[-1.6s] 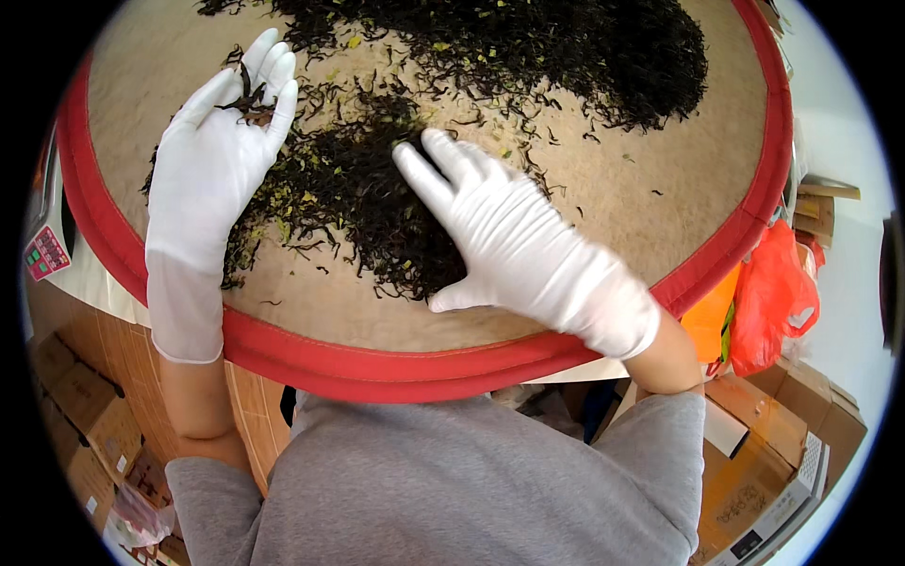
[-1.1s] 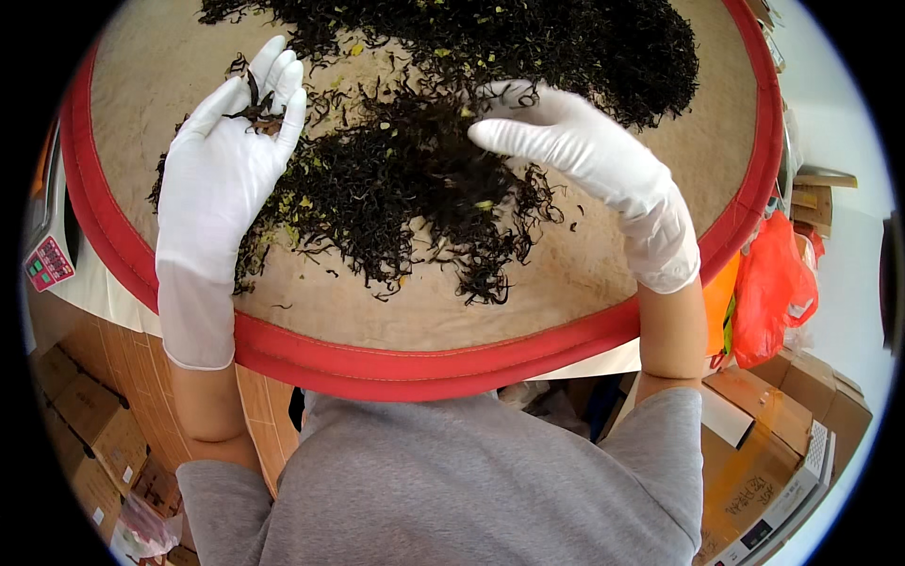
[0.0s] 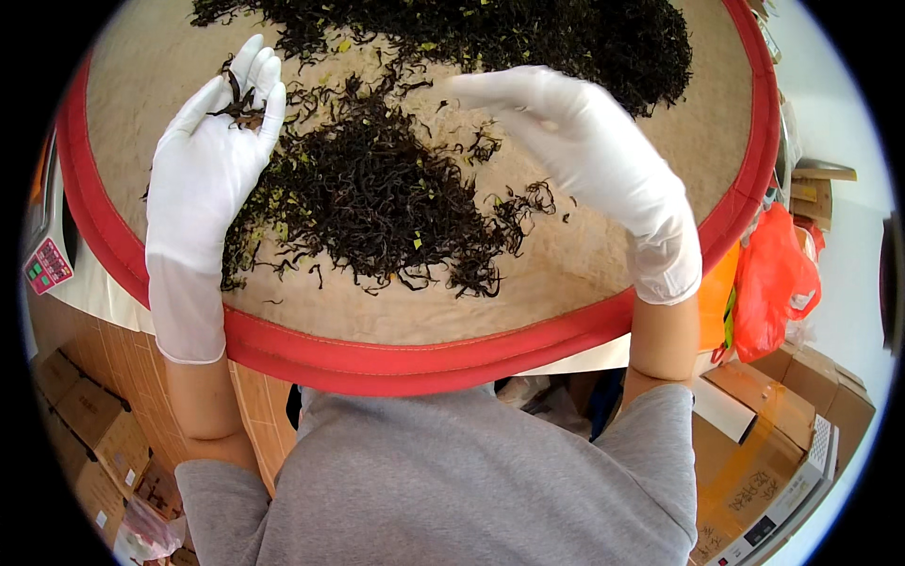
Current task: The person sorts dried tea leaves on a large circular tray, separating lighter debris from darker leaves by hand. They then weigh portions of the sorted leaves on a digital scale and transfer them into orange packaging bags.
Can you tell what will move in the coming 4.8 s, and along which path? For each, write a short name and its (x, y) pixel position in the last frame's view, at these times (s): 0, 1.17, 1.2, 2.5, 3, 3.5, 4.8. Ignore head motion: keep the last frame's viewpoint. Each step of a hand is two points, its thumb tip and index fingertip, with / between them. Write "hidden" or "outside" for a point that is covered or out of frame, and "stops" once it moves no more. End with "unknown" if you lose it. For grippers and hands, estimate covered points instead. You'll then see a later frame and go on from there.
small bunch of coarse brown tea leaves: (242, 106) (238, 105) (241, 108) (253, 116) (280, 118) (290, 127) (308, 131)
left hand: (216, 87)/(263, 44) (216, 85)/(262, 49) (218, 85)/(263, 50) (233, 87)/(278, 52) (260, 89)/(308, 61) (271, 93)/(323, 67) (277, 96)/(339, 76)
right hand: (503, 124)/(462, 91) (396, 153)/(330, 138) (391, 156)/(328, 139) (548, 81)/(532, 36) (432, 108)/(412, 86) (448, 71)/(440, 65) (455, 88)/(452, 75)

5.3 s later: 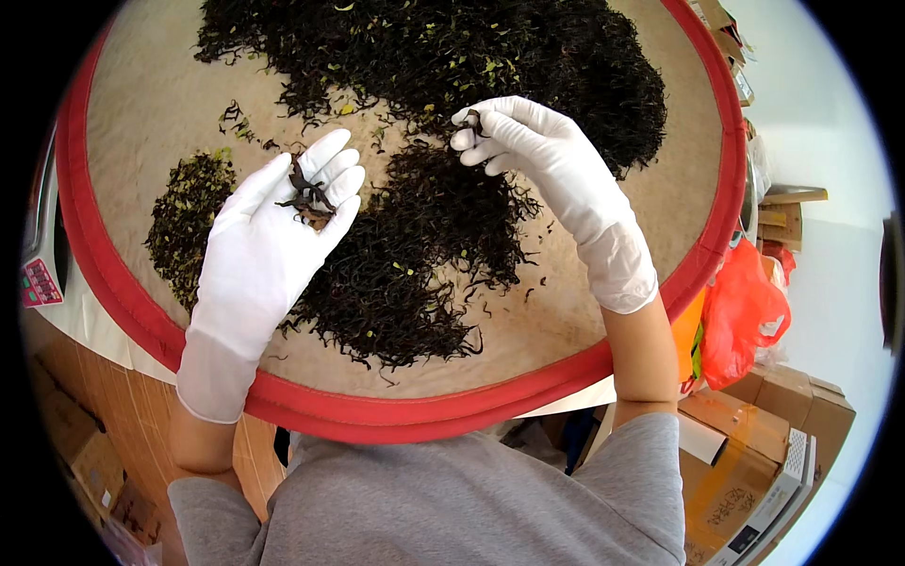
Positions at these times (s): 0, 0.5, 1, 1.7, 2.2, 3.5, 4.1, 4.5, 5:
small bunch of coarse brown tea leaves: (308, 198) (315, 199) (333, 209) (316, 203) (315, 201) (349, 217) (288, 185) stops
left hand: (279, 158)/(337, 138) (290, 160)/(345, 143) (309, 168)/(371, 157) (294, 164)/(347, 147) (295, 163)/(346, 146) (321, 166)/(388, 162) (264, 151)/(312, 124) stops
right hand: (485, 112)/(461, 121) (481, 134)/(481, 124) (442, 162)/(426, 153) (473, 139)/(439, 150) (453, 156)/(421, 157) (458, 164)/(461, 196) (470, 244)/(442, 162) (515, 173)/(497, 133) (516, 191)/(506, 165)

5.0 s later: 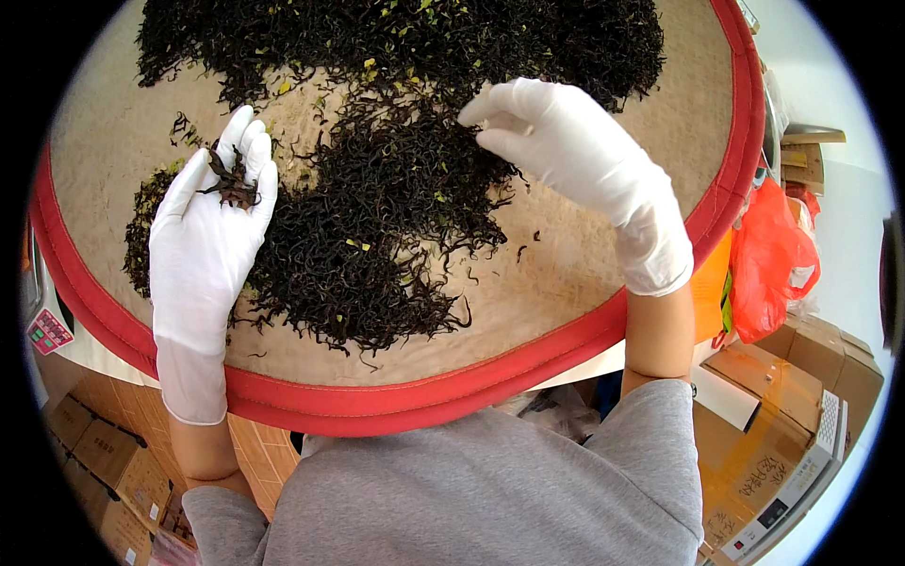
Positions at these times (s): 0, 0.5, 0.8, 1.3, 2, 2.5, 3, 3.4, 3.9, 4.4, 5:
small bunch of coarse brown tea leaves: (233, 184) (239, 180) (237, 180) (242, 180) (244, 181) (250, 181) (264, 186) (263, 181) (259, 187) (270, 185) (227, 183)
left hand: (202, 155)/(246, 114) (208, 153)/(255, 113) (205, 154)/(250, 111) (208, 152)/(261, 113) (210, 154)/(260, 115) (215, 154)/(267, 118) (229, 152)/(292, 122) (226, 148)/(287, 113) (221, 156)/(282, 121) (231, 151)/(289, 120) (192, 156)/(245, 116)
right hand: (489, 137)/(474, 110) (418, 107)/(418, 97) (425, 93)/(424, 84) (409, 115)/(409, 98) (424, 52)/(390, 88) (418, 87)/(397, 99) (450, 68)/(429, 69) (395, 37)/(401, 34) (360, 26)/(367, 17) (283, 123)/(267, 110) (431, 110)/(406, 110)

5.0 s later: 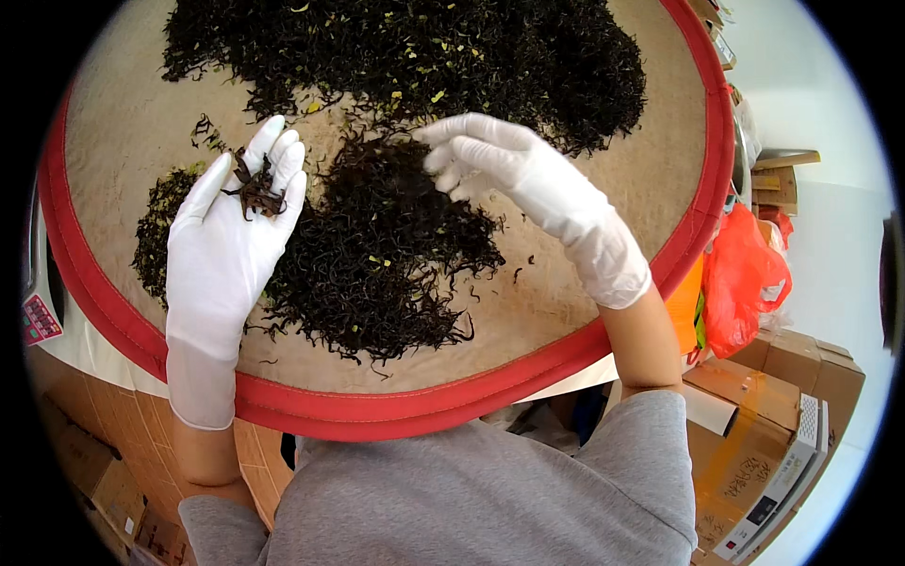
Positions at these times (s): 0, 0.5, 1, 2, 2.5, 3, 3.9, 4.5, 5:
small bunch of coarse brown tea leaves: (256, 191) (243, 180) (241, 182) (240, 180) (325, 212) (346, 224) (322, 203) stops
medium pile of dark tea leaves: (379, 243) (364, 252) (379, 254) (385, 292) stops
left hand: (224, 158)/(278, 129) (212, 153)/(263, 114) (213, 156)/(254, 116) (208, 155)/(256, 113) (296, 164)/(369, 155) (314, 173)/(384, 168) (285, 168)/(345, 141) stops
right hand: (453, 145)/(425, 142) (373, 211)/(390, 106) (467, 164)/(456, 102) (461, 210)/(456, 181) (444, 212)/(435, 167) (512, 144)/(497, 118) (378, 241)/(396, 234) (361, 252)/(387, 224) (388, 231)/(419, 223)

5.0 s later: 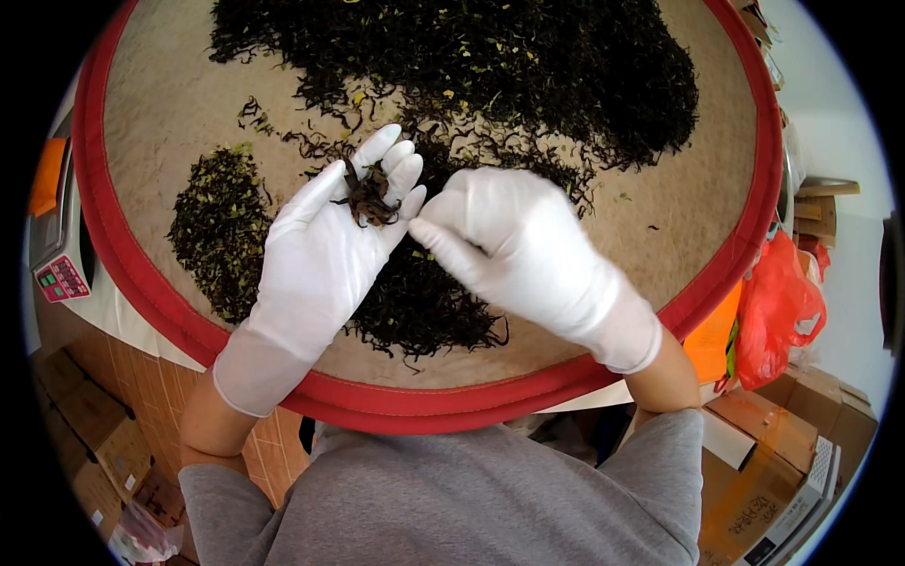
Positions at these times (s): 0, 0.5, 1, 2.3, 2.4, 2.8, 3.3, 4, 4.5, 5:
small bunch of coarse brown tea leaves: (368, 197) (278, 160) (276, 161) (279, 159) (279, 158) (280, 158) (357, 191) (321, 173) (319, 176) (365, 196)
medium pile of dark tea leaves: (421, 283) (424, 240) stops
left hand: (329, 161)/(387, 135) (248, 143)/(289, 89) (243, 145)/(283, 93) (244, 144)/(288, 93) (245, 144)/(289, 92) (245, 142)/(289, 93) (326, 157)/(388, 127) (287, 144)/(346, 106) (285, 152)/(340, 112) (325, 159)/(388, 137)
right hand: (429, 228)/(460, 223) (567, 168)/(564, 166) (533, 158)/(521, 142) (544, 170)/(517, 138) (548, 166)/(524, 133) (491, 249)/(478, 241) (488, 180)/(465, 183) (546, 141)/(539, 125) (448, 141)/(448, 136) (402, 157)/(395, 154)

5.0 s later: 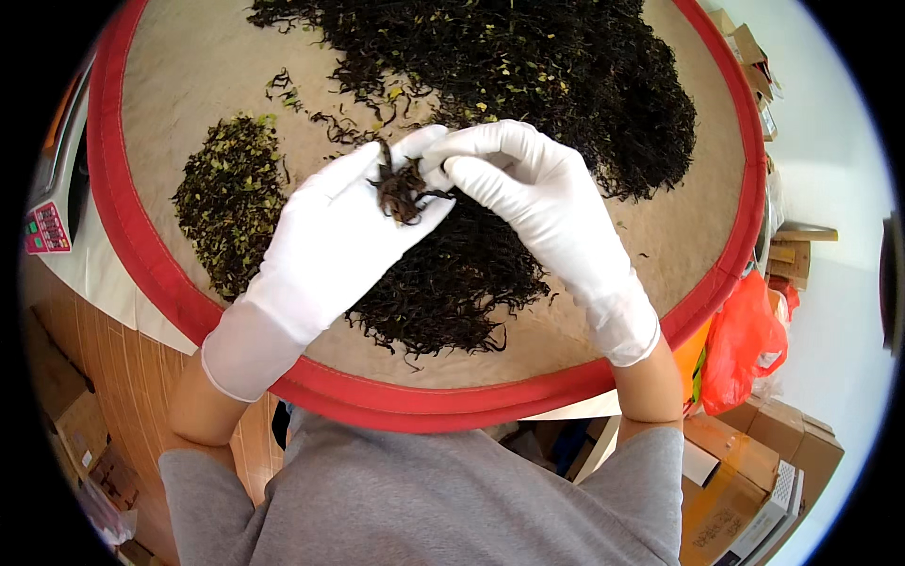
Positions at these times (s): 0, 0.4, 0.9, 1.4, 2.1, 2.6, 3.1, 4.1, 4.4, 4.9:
small bunch of coarse brown tea leaves: (400, 190) (362, 162) (310, 136) (307, 132) (288, 115) (298, 119) (302, 122) (307, 129) (309, 126) (301, 127)
medium pile of dark tea leaves: (445, 269) (434, 260) (430, 256) (429, 256) (416, 261) (416, 261) (416, 261) (416, 262) (414, 260) (405, 267)
left hand: (368, 146)/(430, 137) (331, 127)/(391, 103) (276, 113)/(332, 76) (276, 110)/(330, 68) (255, 101)/(302, 55) (265, 104)/(312, 60) (269, 107)/(315, 64) (277, 111)/(327, 69) (278, 107)/(330, 67) (270, 107)/(321, 69)
right hand: (454, 159)/(442, 155) (446, 191)/(445, 126) (546, 221)/(527, 186) (523, 223)/(497, 175) (498, 257)/(478, 229) (512, 214)/(497, 189) (461, 159)/(454, 154) (521, 164)/(495, 148) (474, 207)/(450, 185) (545, 220)/(535, 201)

